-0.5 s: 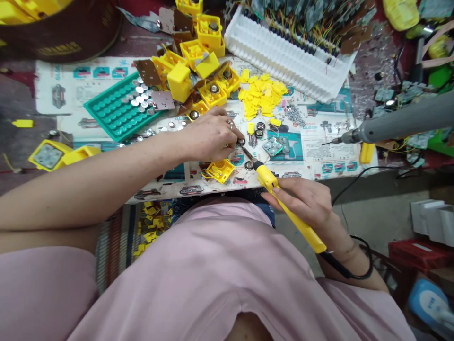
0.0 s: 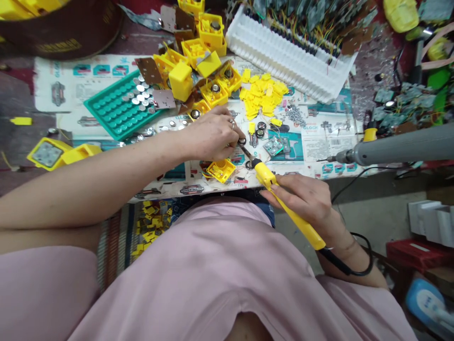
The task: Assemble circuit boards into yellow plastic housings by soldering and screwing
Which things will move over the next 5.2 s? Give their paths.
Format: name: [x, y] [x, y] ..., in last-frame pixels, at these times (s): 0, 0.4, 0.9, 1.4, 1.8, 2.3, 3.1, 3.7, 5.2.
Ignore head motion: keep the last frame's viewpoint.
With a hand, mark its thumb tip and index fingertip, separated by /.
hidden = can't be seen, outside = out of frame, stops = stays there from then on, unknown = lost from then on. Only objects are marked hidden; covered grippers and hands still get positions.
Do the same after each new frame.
yellow soldering iron: [279, 194] [282, 195] [327, 186] [313, 157] [270, 107] [257, 124] [314, 184] [302, 191] [284, 199]
yellow plastic housing: [223, 170] [223, 170] [223, 170] [221, 169] [217, 168] [209, 171] hidden hidden hidden
right hand: [267, 195]/[270, 192] [270, 196]/[274, 194] [307, 198]/[332, 170] [276, 169]/[281, 150] [248, 131]/[247, 119] [245, 139]/[239, 132] [309, 198]/[318, 162] [293, 200]/[307, 174] [277, 200]/[278, 198]

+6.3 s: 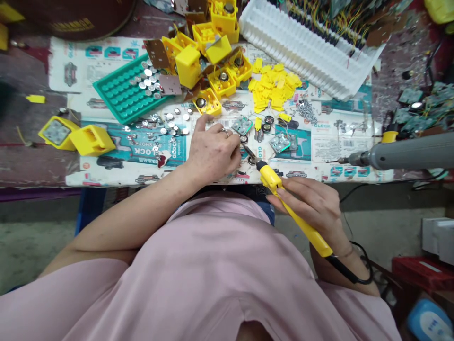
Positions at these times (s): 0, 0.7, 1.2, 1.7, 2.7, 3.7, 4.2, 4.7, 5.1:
yellow soldering iron: [282, 194] [295, 192] [291, 193] [285, 193] [300, 191] [288, 195] [285, 194] [297, 193] [295, 191]
right hand: [274, 197]/[277, 195] [285, 190]/[295, 185] [280, 193]/[288, 185] [274, 193]/[283, 190] [288, 192]/[300, 180] [278, 196]/[288, 195] [275, 194]/[283, 193] [284, 194]/[291, 192] [285, 192]/[293, 190]

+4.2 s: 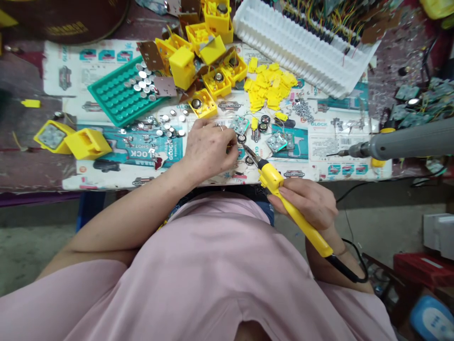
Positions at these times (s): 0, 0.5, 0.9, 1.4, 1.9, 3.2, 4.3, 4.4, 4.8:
yellow soldering iron: [282, 193] [294, 192] [292, 191] [292, 191] [293, 191] [301, 190] stops
right hand: [272, 194]/[280, 193] [282, 193]/[288, 192] [283, 191]/[290, 190] [283, 191]/[294, 180] [286, 190]/[294, 181] [289, 189]/[302, 176] [291, 191]/[305, 178] [290, 191]/[305, 178] [287, 192]/[306, 178]

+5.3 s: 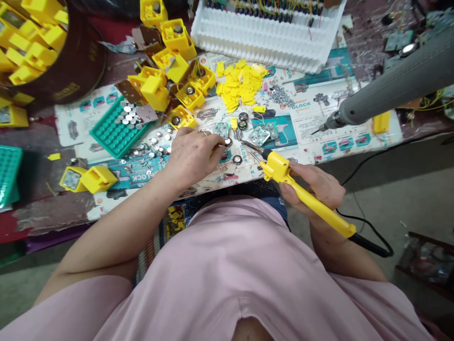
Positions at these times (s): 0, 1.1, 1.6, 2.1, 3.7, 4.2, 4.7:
yellow soldering iron: [289, 181] [279, 184] [273, 185] [275, 187] outside [367, 71] [360, 84]
left hand: [223, 146]/[222, 146] [221, 147]/[219, 150] [221, 148]/[220, 149] [222, 148]/[221, 149] [224, 146]/[219, 150] [176, 126]/[183, 131] [190, 153]/[196, 153]
right hand: [281, 181]/[285, 165] [269, 187]/[276, 177] [263, 188]/[268, 187] [266, 187]/[269, 189] outside/[447, 148] [383, 64]/[348, 101] unknown

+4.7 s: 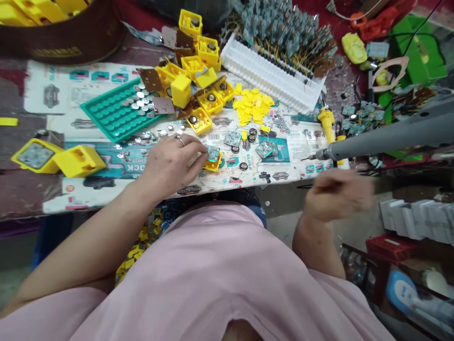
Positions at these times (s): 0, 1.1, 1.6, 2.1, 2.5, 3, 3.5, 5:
yellow plastic housing: [213, 163] hidden [208, 163] [211, 163] [209, 168] [203, 162] [213, 167] [204, 172]
small green circuit board with wires: [212, 153] hidden [209, 154] [213, 155] [202, 161] hidden hidden hidden
small green circuit board: [233, 138] [260, 161] hidden hidden hidden hidden hidden hidden
small round black buzzer: [235, 149] [235, 149] [235, 149] [235, 149] [231, 151] [229, 147] [226, 166] [210, 166]
left hand: [207, 152]/[206, 154] [262, 154]/[255, 149] [195, 157]/[195, 151] [215, 171]/[219, 143] [218, 170]/[216, 151] [203, 149]/[212, 143] [211, 170]/[214, 155] [204, 180]/[204, 146]

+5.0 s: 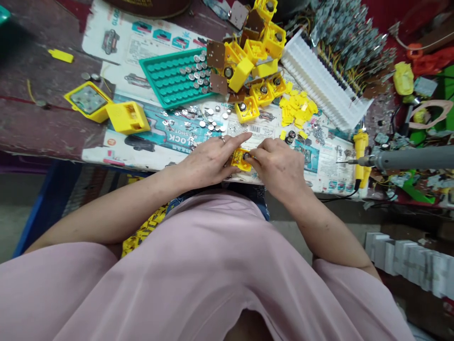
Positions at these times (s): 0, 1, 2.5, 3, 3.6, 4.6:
yellow plastic housing: [241, 160] [248, 163] [254, 162] [255, 164] [253, 161] [251, 160]
small green circuit board with wires: hidden hidden [272, 151] [269, 162] [264, 161] [259, 161]
small round black buzzer: [246, 156] [253, 166] [257, 165] [256, 165] hidden [253, 166]
left hand: [236, 168]/[248, 135] [239, 158]/[258, 127] [247, 173]/[252, 152] [249, 170]/[261, 151] [246, 169]/[255, 166] [243, 171]/[248, 166]
right hand: [251, 156]/[251, 159] [260, 169]/[259, 164] [276, 165]/[264, 157] [273, 174]/[263, 169] [271, 170]/[263, 167] [268, 169]/[261, 161]

